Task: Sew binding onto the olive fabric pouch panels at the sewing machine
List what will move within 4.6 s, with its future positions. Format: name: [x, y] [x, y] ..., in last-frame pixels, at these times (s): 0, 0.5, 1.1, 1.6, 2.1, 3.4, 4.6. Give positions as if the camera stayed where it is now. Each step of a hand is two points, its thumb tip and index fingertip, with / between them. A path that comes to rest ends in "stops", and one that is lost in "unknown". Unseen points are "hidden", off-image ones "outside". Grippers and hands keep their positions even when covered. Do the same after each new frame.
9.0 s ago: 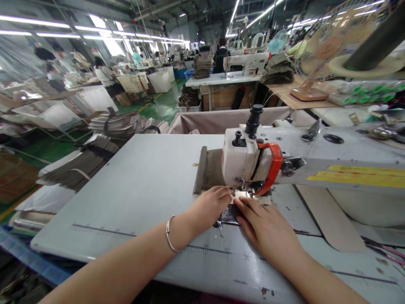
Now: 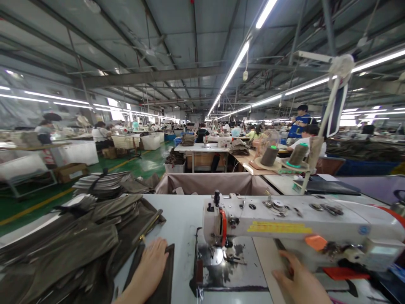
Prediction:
olive zippered pouch panel: [152, 277] [142, 293] [142, 293] [142, 293] [142, 293] outside outside
beige binding strip: [273, 266] outside outside outside outside outside outside
left hand: [163, 253]/[167, 249] [217, 298]/[222, 280] [214, 298]/[216, 271] [214, 296]/[217, 268] [214, 302]/[217, 269] [210, 257]/[210, 259] [211, 276]/[216, 264]

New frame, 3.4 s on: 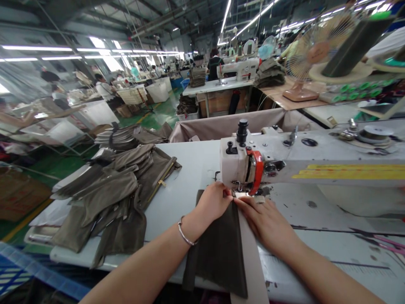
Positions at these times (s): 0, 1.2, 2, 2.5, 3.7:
olive zippered pouch panel: [216, 241] [220, 241] [217, 232] [217, 221] [213, 189]
beige binding strip: [251, 252] [250, 249] [248, 239] [247, 224] [242, 201]
left hand: [230, 197]/[231, 199] [233, 213]/[237, 204] [242, 294]/[250, 277] [237, 274]/[248, 264] [231, 220]/[239, 217]
right hand: [248, 216]/[236, 200] [249, 217]/[236, 203] [256, 255]/[242, 237] [258, 252]/[242, 234] [255, 235]/[241, 220]

